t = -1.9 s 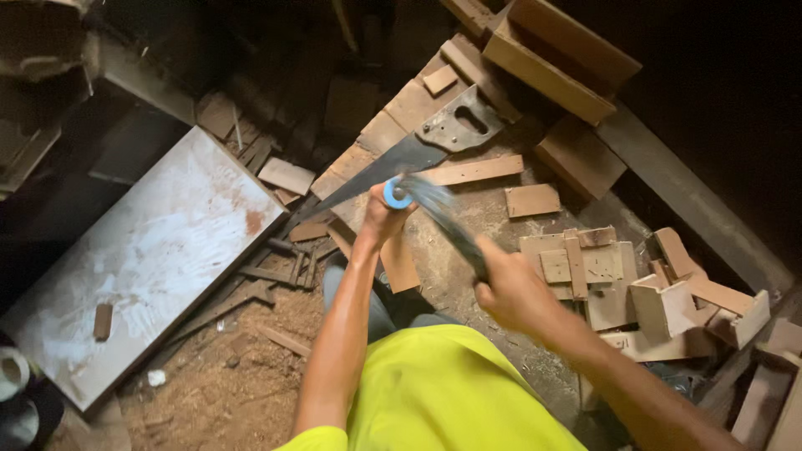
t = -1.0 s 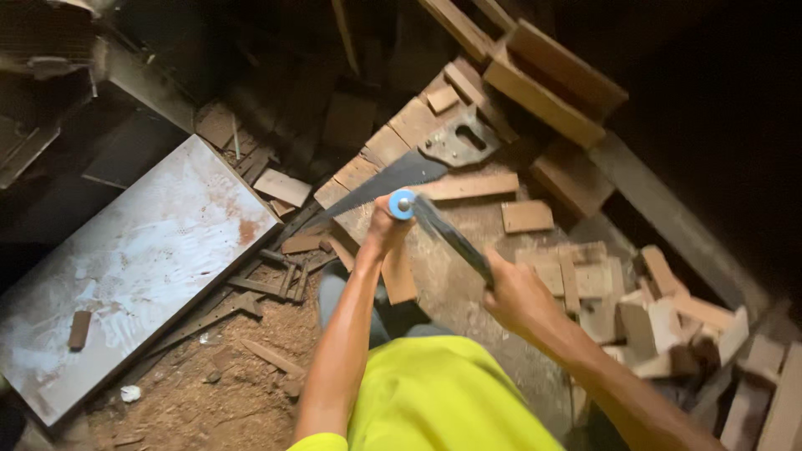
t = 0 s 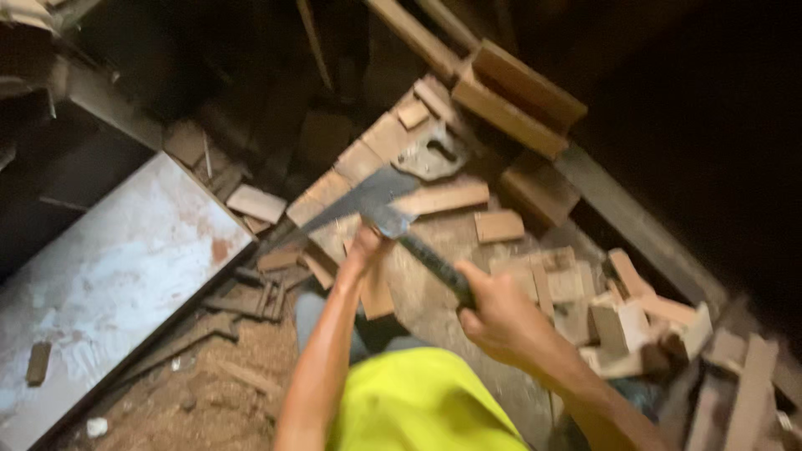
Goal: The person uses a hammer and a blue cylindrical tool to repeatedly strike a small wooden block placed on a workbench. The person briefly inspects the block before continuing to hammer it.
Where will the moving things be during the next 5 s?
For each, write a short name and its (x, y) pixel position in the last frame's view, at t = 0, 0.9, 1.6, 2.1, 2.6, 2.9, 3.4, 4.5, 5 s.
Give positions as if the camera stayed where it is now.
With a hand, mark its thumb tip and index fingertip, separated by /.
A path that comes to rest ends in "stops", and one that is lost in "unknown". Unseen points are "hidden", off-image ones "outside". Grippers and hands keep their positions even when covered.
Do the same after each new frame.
claw hammer with black handle: (422, 253) (408, 306) (406, 301) (408, 297) (406, 298) (407, 298) (410, 298) (408, 299) (385, 332)
chisel with blue handle: (380, 225) (346, 222) (345, 226) (354, 224) (352, 204) (360, 221) (370, 225) (381, 239) (384, 239)
left hand: (402, 226)/(390, 229) (376, 217)/(367, 228) (372, 210)/(368, 221) (383, 212)/(365, 216) (378, 201)/(367, 201) (391, 210)/(380, 221) (397, 219)/(383, 233) (412, 239)/(398, 242) (414, 241)/(400, 244)
right hand: (475, 314)/(461, 288) (419, 324)/(429, 323) (416, 313)/(425, 326) (415, 311)/(424, 325) (415, 312)/(424, 327) (413, 311)/(426, 330) (417, 311)/(428, 330) (416, 313)/(424, 328) (394, 338)/(403, 331)

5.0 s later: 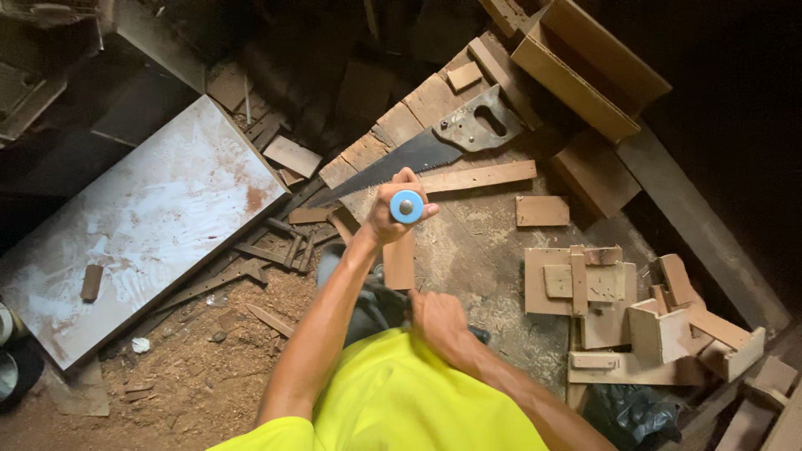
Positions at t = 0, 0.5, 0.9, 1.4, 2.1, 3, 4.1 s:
claw hammer with black handle: (399, 301) (407, 295) (401, 301) (465, 300) (447, 233) (465, 227) (444, 248)
left hand: (438, 213)/(422, 214) (436, 210)/(421, 212) (431, 200)/(415, 206) (437, 201)/(423, 206) (435, 195)/(431, 196) (431, 201)/(414, 210) (431, 198)/(420, 200)
right hand: (406, 308)/(416, 302) (417, 311)/(426, 300) (412, 316)/(424, 310) (481, 328)/(492, 315) (478, 285)/(482, 279) (489, 286)/(487, 284) (463, 284)/(475, 277)

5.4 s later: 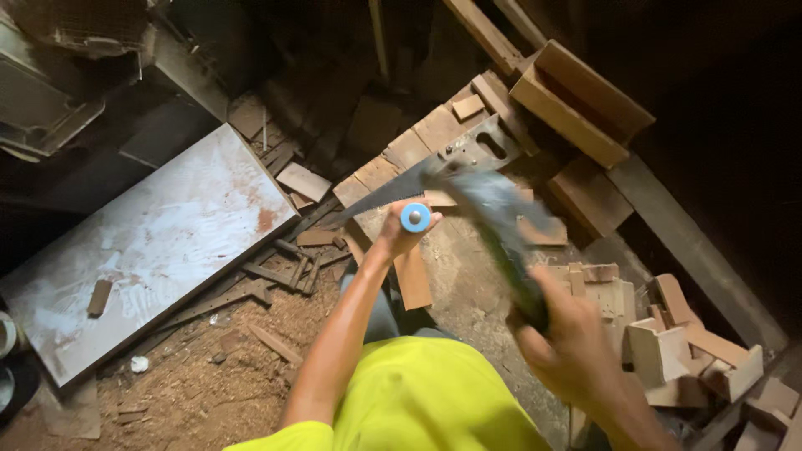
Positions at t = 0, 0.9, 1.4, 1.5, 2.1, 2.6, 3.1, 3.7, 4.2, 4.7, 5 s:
claw hammer with black handle: (504, 248) (464, 253) (456, 255) (461, 250) (508, 245) (492, 251) (502, 256) (471, 298) (436, 305) stops
chisel with blue handle: (415, 219) (413, 221) (422, 214) (416, 225) (420, 221) (418, 218) (413, 221) (408, 215) (376, 195) (407, 229) (406, 229)
left hand: (439, 218)/(427, 220) (437, 222)/(431, 218) (440, 220)/(426, 226) (436, 226)/(428, 230) (442, 222)/(426, 227) (438, 220)/(423, 226) (437, 220)/(422, 225) (433, 214)/(420, 222) (408, 186)/(401, 198) (435, 229)/(423, 241) (436, 229)/(422, 241)
right hand: (520, 318)/(522, 301) (501, 319)/(501, 308) (491, 305)/(491, 282) (498, 311)/(499, 292) (499, 307)/(502, 297) (497, 303)/(493, 293) (489, 299)/(490, 284) (476, 328)/(477, 320) (442, 321)/(455, 330) stops

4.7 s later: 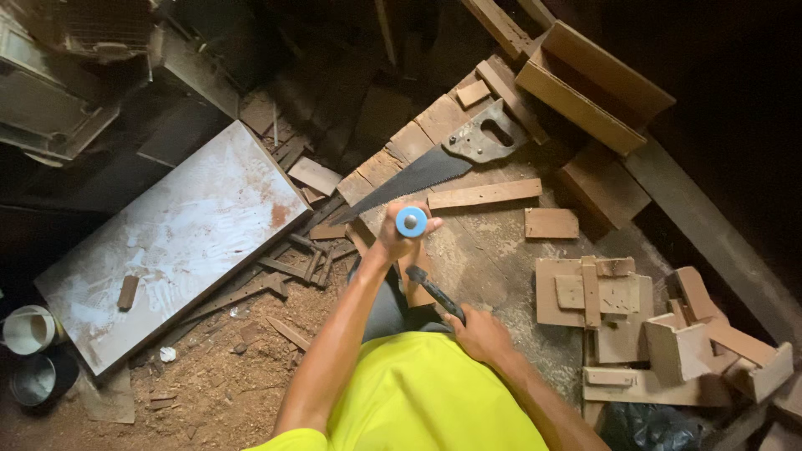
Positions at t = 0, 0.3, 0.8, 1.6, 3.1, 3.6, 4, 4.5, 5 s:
claw hammer with black handle: (442, 299) (443, 297) (442, 298) (606, 196) (481, 251) (473, 241) (481, 245) (479, 232) (459, 267)
chisel with blue handle: (411, 223) (409, 224) (408, 224) (420, 219) (420, 222) (418, 222) (417, 219) (426, 220) (438, 225)
left hand: (439, 223)/(428, 235) (440, 223)/(426, 235) (438, 223)/(424, 235) (448, 222)/(433, 229) (444, 227)/(436, 220) (443, 223)/(438, 221) (441, 225)/(438, 223) (447, 227)/(432, 228) (456, 226)/(445, 236)
right hand: (448, 316)/(461, 326) (448, 314)/(461, 324) (448, 314)/(460, 324) (567, 258)/(573, 271) (521, 293)/(518, 297) (518, 282)/(514, 280) (525, 289)/(525, 291) (521, 282)/(521, 281) (500, 302)/(499, 299)

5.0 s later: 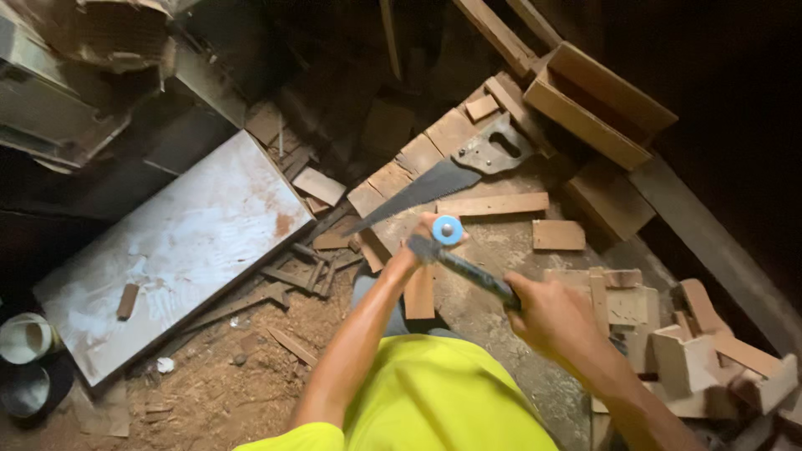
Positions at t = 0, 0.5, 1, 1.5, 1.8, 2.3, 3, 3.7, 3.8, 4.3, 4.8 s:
claw hammer with black handle: (469, 271) (521, 271) (523, 267) (576, 236) (493, 235) (483, 249) (526, 236) (514, 290) (515, 299) (514, 288) (554, 313)
chisel with blue handle: (446, 231) (427, 194) (430, 212) (439, 210) (432, 213) (434, 208) (432, 215) (431, 214) (437, 220) (406, 249) (533, 283)
left hand: (464, 231)/(454, 241) (451, 191)/(441, 201) (455, 212)/(441, 222) (462, 215)/(447, 218) (456, 212)/(449, 210) (455, 218)/(451, 218) (455, 216)/(446, 219) (457, 215)/(444, 217) (463, 218)/(449, 223) (393, 231)/(389, 240) (515, 316)/(515, 273)
right hand: (511, 305)/(509, 303) (531, 313)/(530, 319) (524, 311)/(531, 318) (549, 275)/(557, 286) (512, 267)/(509, 266) (507, 280)/(507, 285) (523, 273)/(525, 272) (505, 315)/(510, 318) (505, 320)/(512, 324) (499, 314)/(522, 291) (502, 289)/(502, 275)

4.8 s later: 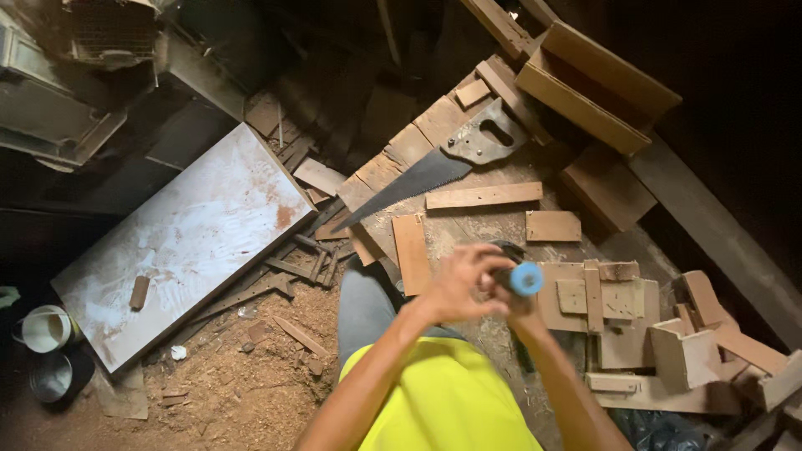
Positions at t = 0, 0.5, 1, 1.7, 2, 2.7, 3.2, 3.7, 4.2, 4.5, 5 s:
chisel with blue handle: (516, 281) (546, 258) (597, 256) stops
small flat wooden block: (412, 254) (409, 248) (459, 234) (466, 265) (471, 270) (461, 244) (458, 236) (456, 217) (462, 230) stops
left hand: (500, 314)/(502, 269) (427, 269)/(399, 227) (461, 275)/(450, 215) (465, 306)/(449, 220) (461, 315)/(455, 228) (460, 272)/(430, 208) (456, 264)/(432, 198) (459, 248)/(422, 177) (462, 258)/(426, 192) (459, 259)/(436, 195) (461, 259)/(434, 187)
right hand: (492, 284)/(493, 270) (540, 269)/(545, 266) (504, 233)/(497, 218) (494, 263)/(480, 275) (502, 271)/(478, 275) (492, 233)/(501, 221) (487, 230)/(492, 215) (551, 201)/(562, 166) (497, 224)/(503, 201) (503, 225)/(508, 208) (497, 212)/(502, 200)

